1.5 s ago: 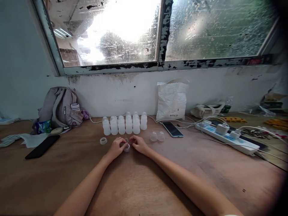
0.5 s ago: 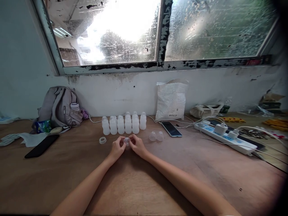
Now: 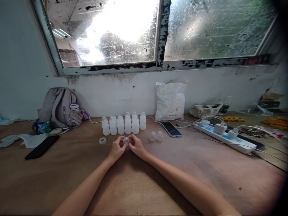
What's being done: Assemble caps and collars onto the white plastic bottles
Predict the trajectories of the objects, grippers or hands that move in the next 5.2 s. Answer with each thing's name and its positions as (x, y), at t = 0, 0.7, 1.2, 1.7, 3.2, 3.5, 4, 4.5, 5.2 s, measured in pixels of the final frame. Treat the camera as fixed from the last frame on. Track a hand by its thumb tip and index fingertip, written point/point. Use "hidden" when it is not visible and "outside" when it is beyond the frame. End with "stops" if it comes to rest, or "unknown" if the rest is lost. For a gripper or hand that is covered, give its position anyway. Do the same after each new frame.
left hand: (125, 144)/(126, 139) (126, 143)/(127, 141) (126, 143)/(126, 143) (126, 143)/(126, 143) (125, 144)/(126, 142) (125, 145)/(125, 141) (127, 143)/(126, 143) (124, 145)/(124, 142) (123, 138)/(123, 136)
right hand: (130, 143)/(128, 140) (130, 143)/(127, 141) (129, 142)/(127, 142) (128, 142)/(128, 143) (130, 145)/(127, 142) (129, 145)/(127, 142) (129, 144)/(128, 144) (131, 147)/(125, 145) (133, 134)/(134, 139)

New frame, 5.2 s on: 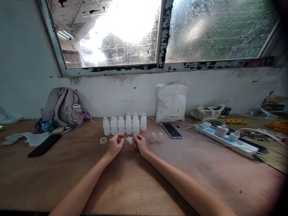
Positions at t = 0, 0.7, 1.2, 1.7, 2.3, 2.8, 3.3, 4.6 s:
translucent screw collar ring: (130, 141) (130, 144) (130, 144) (144, 128) (138, 131) (143, 127) (139, 129) (135, 132)
clear silicone bottle nipple: (127, 139) (127, 141) (127, 142) (142, 126) (136, 129) (141, 125) (138, 127) (136, 129)
white plastic bottle: hidden (120, 117) (121, 112) (133, 131) (137, 144) (138, 143) (136, 145) (131, 144)
left hand: (123, 138)/(124, 137) (122, 115)/(122, 114) (122, 107)/(122, 107) (129, 119)/(130, 121) (136, 134)/(137, 135) (136, 134)/(132, 128) (138, 145)/(139, 142) (129, 140)/(137, 143)
right hand: (134, 134)/(134, 140) (132, 135)/(134, 141) (132, 136)/(133, 141) (148, 123)/(146, 129) (142, 123)/(142, 128) (147, 120)/(147, 125) (143, 121)/(142, 125) (139, 131)/(133, 128)

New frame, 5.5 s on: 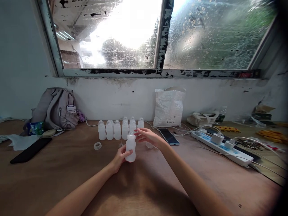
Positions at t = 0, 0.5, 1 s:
right hand: (138, 130)/(135, 132) (129, 141)/(126, 135) (127, 139)/(125, 137)

